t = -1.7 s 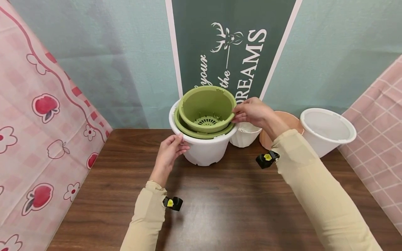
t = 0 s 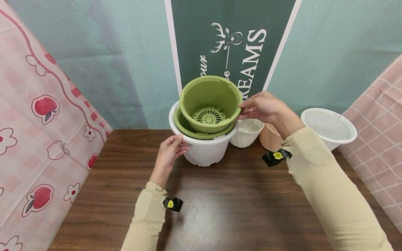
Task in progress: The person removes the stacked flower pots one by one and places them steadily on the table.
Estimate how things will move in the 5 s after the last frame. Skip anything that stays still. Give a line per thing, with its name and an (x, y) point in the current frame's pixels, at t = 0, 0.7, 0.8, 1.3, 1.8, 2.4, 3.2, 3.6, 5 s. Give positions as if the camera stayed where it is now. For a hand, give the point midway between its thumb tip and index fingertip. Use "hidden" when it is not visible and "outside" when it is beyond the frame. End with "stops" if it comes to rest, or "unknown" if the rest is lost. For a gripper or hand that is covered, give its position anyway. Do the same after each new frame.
green plastic flower pot: (210, 105) (212, 102) (212, 101) (212, 99) (213, 97) (216, 95) (223, 94) (229, 94) hidden
right hand: (243, 106) (246, 101) (247, 100) (248, 96) (249, 93) (253, 90) (264, 87) (270, 87) unknown

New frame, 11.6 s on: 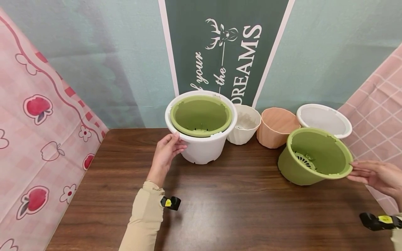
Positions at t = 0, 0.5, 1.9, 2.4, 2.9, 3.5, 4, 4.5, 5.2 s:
right hand: (362, 166) (369, 163) (360, 152) (348, 148) (333, 145) (317, 144) (299, 143) (286, 141) (268, 139)

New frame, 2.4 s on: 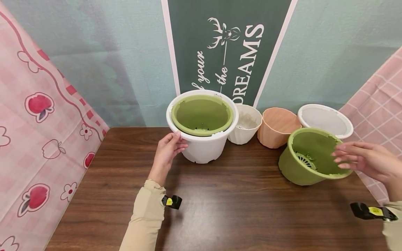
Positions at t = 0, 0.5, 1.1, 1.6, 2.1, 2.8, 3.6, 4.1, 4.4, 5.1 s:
right hand: (349, 148) (335, 146) (318, 144) (301, 143) (288, 141) (270, 139) (257, 132) (253, 128) (251, 124) (243, 115)

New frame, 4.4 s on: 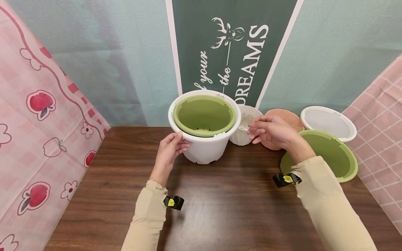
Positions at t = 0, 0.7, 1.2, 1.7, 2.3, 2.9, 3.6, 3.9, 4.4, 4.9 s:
right hand: (254, 125) (246, 116) (245, 116) (244, 118) (245, 122) (244, 122) stops

